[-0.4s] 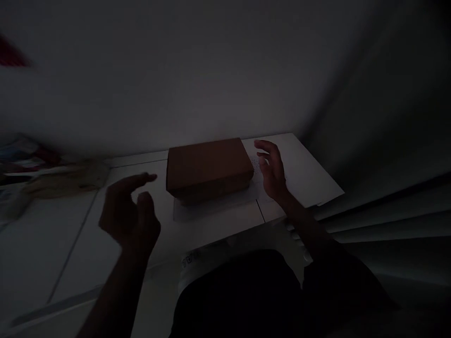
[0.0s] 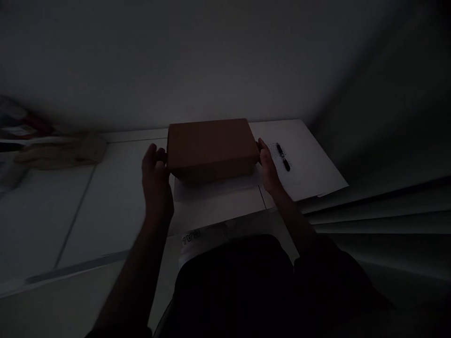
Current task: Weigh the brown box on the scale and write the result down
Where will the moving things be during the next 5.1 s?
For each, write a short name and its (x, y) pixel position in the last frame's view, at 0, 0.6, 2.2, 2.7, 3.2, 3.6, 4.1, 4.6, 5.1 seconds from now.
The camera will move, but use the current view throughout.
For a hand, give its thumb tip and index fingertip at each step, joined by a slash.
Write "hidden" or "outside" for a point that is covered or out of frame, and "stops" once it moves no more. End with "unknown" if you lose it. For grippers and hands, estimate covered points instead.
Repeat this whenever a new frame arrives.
brown cardboard box: (213, 151) (211, 149) (72, 196) (75, 198) (74, 199) (77, 199) (191, 177) stops
right hand: (262, 150)/(256, 138) (253, 147)/(242, 143) (123, 165)/(134, 161) (128, 169)/(138, 164) (128, 173)/(137, 165) (130, 173)/(136, 163) (160, 151)/(163, 149) (216, 194)/(217, 198) (259, 169)/(267, 174)

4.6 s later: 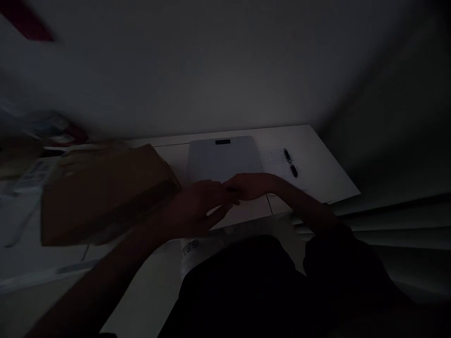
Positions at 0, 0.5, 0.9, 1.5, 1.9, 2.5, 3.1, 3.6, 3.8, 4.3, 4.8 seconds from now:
black pen: (290, 162) (290, 162) (291, 162) (295, 159) (303, 154) (309, 152) stops
left hand: (228, 205)/(237, 205) (276, 210)/(276, 210) (297, 204)/(309, 200) (297, 198)/(301, 191) stops
right hand: (224, 198)/(224, 202) (266, 175)/(274, 180) (288, 160)/(293, 159) (292, 155)/(287, 152) (294, 150)/(299, 154) (289, 151)/(294, 158) (288, 151)/(294, 159) stops

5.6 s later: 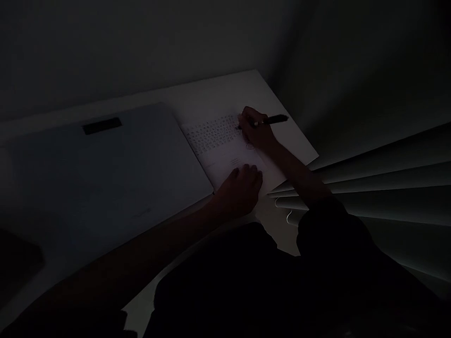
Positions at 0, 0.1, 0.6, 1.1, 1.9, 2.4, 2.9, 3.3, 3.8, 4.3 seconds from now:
black pen: (262, 122) (261, 126) (245, 134) (243, 139) stops
right hand: (235, 115)/(244, 128) (235, 116)/(240, 123) (242, 119)/(229, 120) (243, 125)/(227, 124) (172, 135)/(163, 130) unknown

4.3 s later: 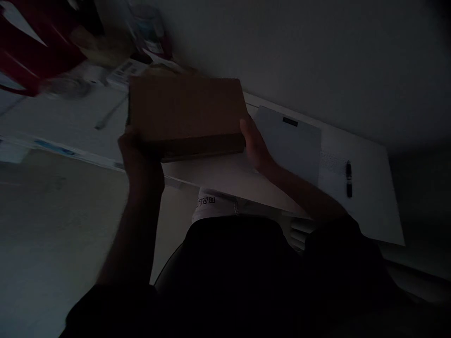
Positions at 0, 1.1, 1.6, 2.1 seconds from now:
brown cardboard box: (187, 118) (284, 131) (284, 134) (284, 137)
right hand: (241, 116)/(232, 107) (363, 151)/(335, 133) (358, 152)/(332, 136) (357, 155)/(334, 141)

